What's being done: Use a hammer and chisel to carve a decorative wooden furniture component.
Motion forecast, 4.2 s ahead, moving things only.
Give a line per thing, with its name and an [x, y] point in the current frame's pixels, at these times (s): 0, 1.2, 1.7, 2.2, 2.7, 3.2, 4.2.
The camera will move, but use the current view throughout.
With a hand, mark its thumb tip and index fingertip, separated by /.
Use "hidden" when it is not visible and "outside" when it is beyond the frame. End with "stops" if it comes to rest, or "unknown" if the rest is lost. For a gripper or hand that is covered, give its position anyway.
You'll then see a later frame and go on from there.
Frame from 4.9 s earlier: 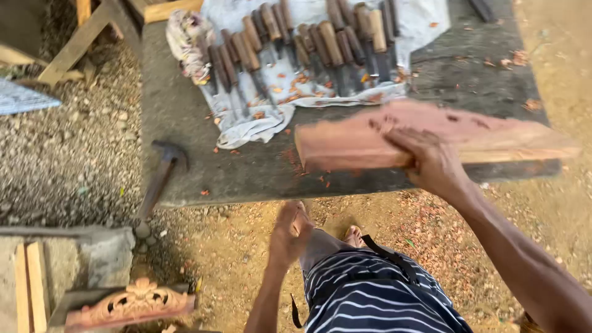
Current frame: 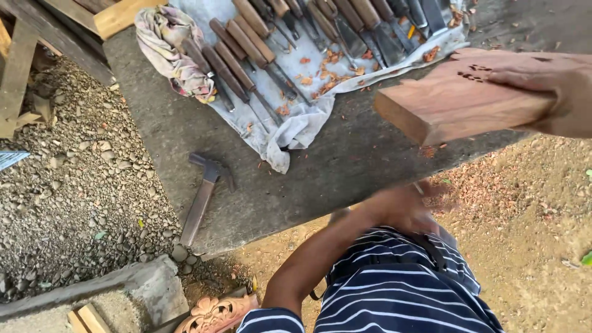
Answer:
reddish shaped wooden board: [513, 94] outside [587, 11] [590, 13] [575, 25] [539, 137] [473, 158]
left hand: [425, 224]/[448, 192] outside [450, 67]/[447, 45] [468, 91]/[455, 72] [499, 174]/[473, 163] [325, 235]/[318, 227] [380, 234]/[388, 187]
right hand: [534, 120]/[520, 72] [547, 42]/outside [535, 37]/outside [536, 41]/outside [527, 50]/[530, 8] [491, 186]/[465, 156] [557, 181]/[544, 111]

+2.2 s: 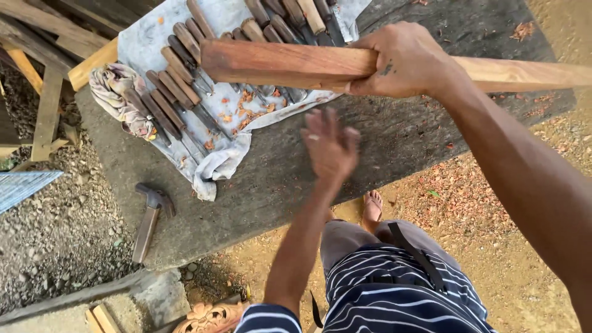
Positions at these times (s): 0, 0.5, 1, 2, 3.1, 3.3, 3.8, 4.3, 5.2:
reddish shaped wooden board: [393, 71] [395, 76] [378, 172] [347, 186] [285, 183] [281, 183] [282, 182] [291, 187] [291, 187]
left hand: [350, 124]/[334, 108] [390, 202]/[376, 189] [220, 252]/[213, 245] [264, 255]/[256, 216] [221, 248]/[210, 209] [216, 244]/[205, 208] [220, 243]/[209, 206] [251, 200]/[224, 173] [281, 195]/[265, 168]
right hand: [356, 94]/[351, 52] [360, 100]/[364, 59] [354, 218]/[317, 193] [441, 213]/[419, 146] [362, 202]/[340, 145] [358, 206]/[339, 148] [360, 207]/[334, 146] [324, 188]/[321, 136] [291, 177]/[289, 143]

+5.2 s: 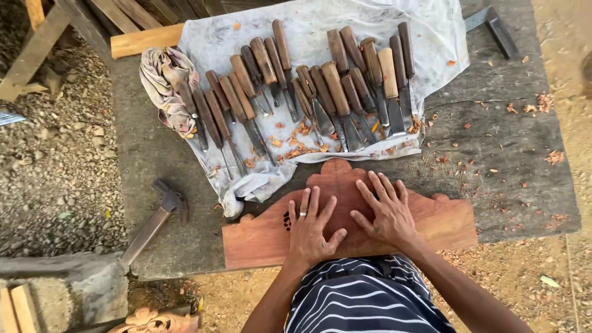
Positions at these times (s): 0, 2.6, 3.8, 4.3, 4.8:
claw hammer: [155, 220] [189, 240] [187, 220] stops
chisel with dark wooden handle: [357, 109] hidden [375, 199] [376, 204] [378, 198]
left hand: [346, 228]/[332, 197] [190, 242]/[191, 245] [108, 275]/[91, 255] unknown
right hand: [353, 213]/[360, 180] [431, 163]/[427, 168] [377, 208]/[377, 211] [375, 208]/[381, 219] [374, 197]/[378, 201]

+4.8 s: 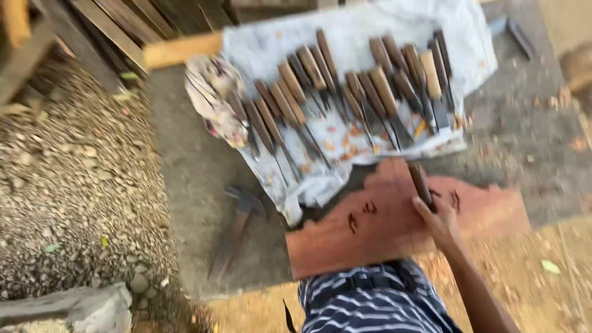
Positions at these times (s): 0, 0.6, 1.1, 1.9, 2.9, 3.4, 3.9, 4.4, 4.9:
claw hammer: [236, 227] [236, 227] [236, 227] [236, 227] [262, 226] [339, 236] [335, 241] [333, 234] [284, 244]
chisel with dark wooden handle: [424, 191] [414, 188] [416, 191] [473, 198] [414, 230] [435, 211] [405, 225] [395, 228] [381, 165]
right hand: [415, 191]/[417, 196] [409, 195]/[408, 198] [420, 198]/[410, 200] [478, 203]/[464, 196] [409, 238]/[399, 229] [422, 226]/[407, 208] [388, 240]/[370, 209] [375, 238]/[367, 216] [367, 167]/[365, 166]

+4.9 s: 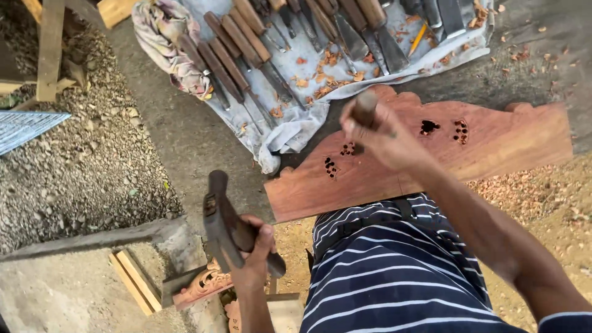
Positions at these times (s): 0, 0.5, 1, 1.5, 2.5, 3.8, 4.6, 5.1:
claw hammer: [236, 231] [290, 219] [203, 195] [233, 146] [234, 178] [274, 197] [138, 265] [251, 192]
chisel with dark wooden handle: [362, 122] [331, 120] [331, 123] [358, 125] [362, 132] [328, 146] [317, 159] [317, 161]
left hand: [268, 227]/[255, 222] [300, 232]/[288, 217] [249, 198]/[234, 180] [265, 157]/[244, 158] [274, 189]/[263, 177] [279, 222]/[270, 213] [231, 227]/[216, 210] [257, 215]/[244, 197]
right hand: [342, 128]/[343, 125] [304, 119]/[326, 132] [305, 125]/[327, 133] [335, 125]/[353, 138] [334, 136]/[359, 147] [310, 146]/[326, 151] [298, 174]/[322, 171] [304, 168]/[311, 170]

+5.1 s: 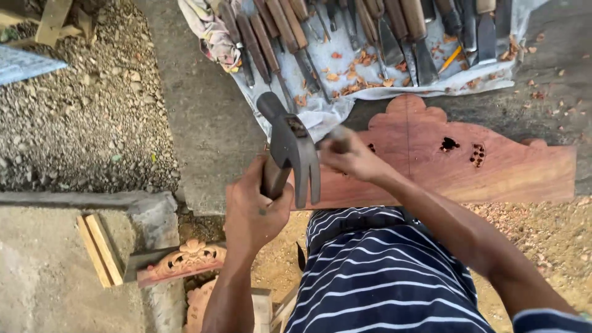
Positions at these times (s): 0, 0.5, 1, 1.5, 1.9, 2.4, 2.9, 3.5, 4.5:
claw hammer: [284, 157] [287, 162] [329, 166] [289, 156] [293, 145] [294, 150] [295, 149] [301, 140] [344, 166]
chisel with dark wooden handle: [339, 148] [345, 144] [344, 156] [342, 168] [347, 181] [367, 157] [357, 124] [369, 140] [367, 168]
left hand: [286, 180]/[279, 159] [295, 185]/[282, 177] [308, 194]/[305, 167] [293, 178]/[286, 169] [304, 162]/[288, 160] [303, 165]/[290, 165] [305, 164]/[294, 163] [309, 163]/[300, 158] [327, 177]/[321, 156]
right hand: [326, 152]/[332, 155] [325, 153]/[346, 159] [337, 168]/[334, 152] [324, 161]/[333, 161] [323, 188]/[352, 180] [338, 170]/[357, 176] [345, 126]/[343, 125] [360, 126]/[363, 131] [355, 148]/[354, 139]

